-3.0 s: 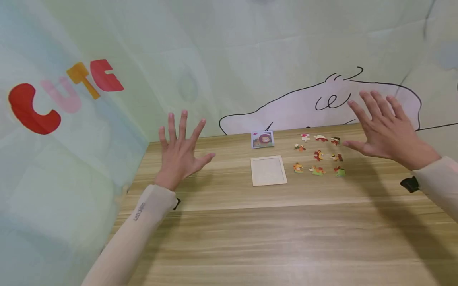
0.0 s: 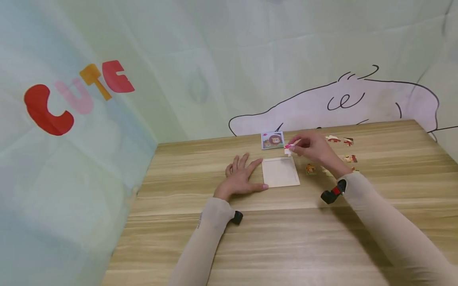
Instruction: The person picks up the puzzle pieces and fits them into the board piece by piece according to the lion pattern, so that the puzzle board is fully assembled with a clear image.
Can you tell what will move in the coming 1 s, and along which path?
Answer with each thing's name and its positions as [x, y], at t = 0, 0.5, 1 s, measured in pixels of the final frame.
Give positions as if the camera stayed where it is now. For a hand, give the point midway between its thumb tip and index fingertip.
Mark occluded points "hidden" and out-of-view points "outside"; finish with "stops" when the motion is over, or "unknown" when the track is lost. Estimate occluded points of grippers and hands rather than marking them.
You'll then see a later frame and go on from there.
white puzzle piece with pink mark: [288, 149] [269, 164] [268, 166]
right hand: [281, 147] [262, 161] [261, 160]

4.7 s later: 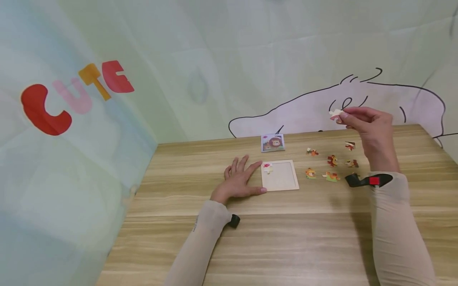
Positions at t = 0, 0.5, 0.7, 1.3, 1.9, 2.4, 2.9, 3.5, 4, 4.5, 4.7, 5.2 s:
white puzzle piece with red mane arc: [336, 116] [323, 118] [314, 120] [290, 135] [275, 150] [276, 161] [276, 167] stops
right hand: [331, 112] [317, 115] [308, 118] [283, 132] [270, 148] [269, 157] [268, 163] [268, 164] [270, 164] [274, 158] [280, 153] [302, 142]

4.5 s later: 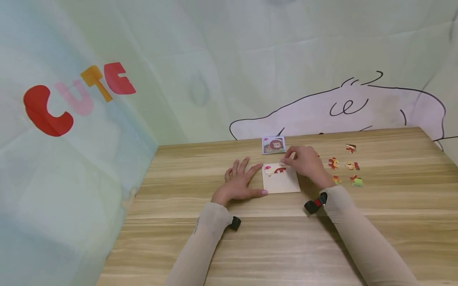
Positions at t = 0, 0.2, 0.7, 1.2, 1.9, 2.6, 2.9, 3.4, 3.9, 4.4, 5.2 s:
puzzle piece with dark green corner and red patch: [351, 149] [351, 149] [351, 149] [351, 149] [351, 149] [352, 148] [348, 147] [342, 143] [327, 145] [313, 146] [293, 158]
right hand: [275, 160] [281, 155] [303, 144] [327, 141] [347, 145] [344, 147] [340, 146] [332, 140] [316, 142] [303, 142] [284, 155]

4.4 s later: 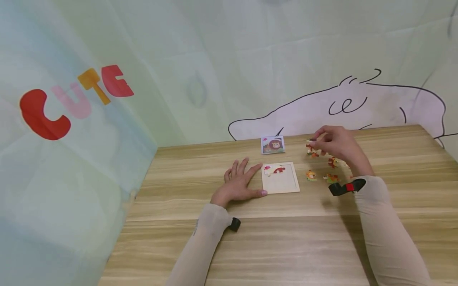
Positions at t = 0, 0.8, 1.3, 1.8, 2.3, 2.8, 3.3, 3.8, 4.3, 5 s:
puzzle piece with dark green corner and red patch: [311, 145] [292, 158] [287, 167] stops
right hand: [301, 142] [283, 155] [279, 164] [277, 167] [277, 166] [283, 156] [295, 143] [303, 145] [304, 153] [299, 155]

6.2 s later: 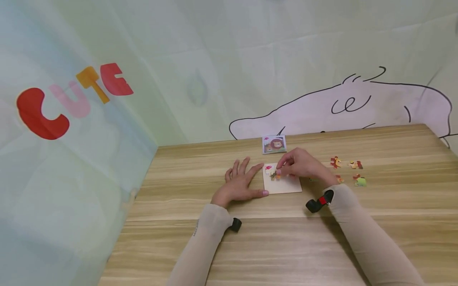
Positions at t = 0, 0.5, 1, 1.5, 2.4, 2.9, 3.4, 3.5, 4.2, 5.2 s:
red and yellow lion face puzzle piece: [336, 162] [336, 162] [336, 162] [336, 162] [336, 162] [336, 162] [335, 161] [336, 161] [336, 160] [320, 155]
right hand: [268, 171] [264, 174] [264, 174] [263, 173] [302, 146] [323, 149] [327, 159] [327, 160] [325, 160] [310, 152]

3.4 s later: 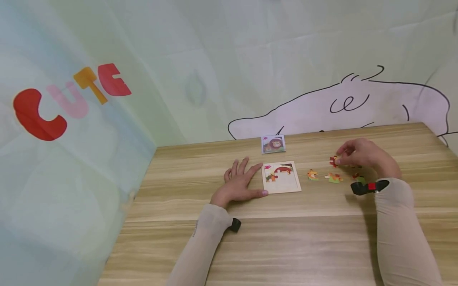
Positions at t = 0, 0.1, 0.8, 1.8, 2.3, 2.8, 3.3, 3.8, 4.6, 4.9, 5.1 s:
red and yellow lion face puzzle piece: [334, 160] [335, 160] [335, 159] [319, 155] [299, 159] [282, 171] [279, 176] stops
right hand: [326, 159] [326, 160] [324, 159] [309, 152] [289, 155] [273, 167] [269, 171] [269, 168] [269, 167] [272, 162] [276, 157]

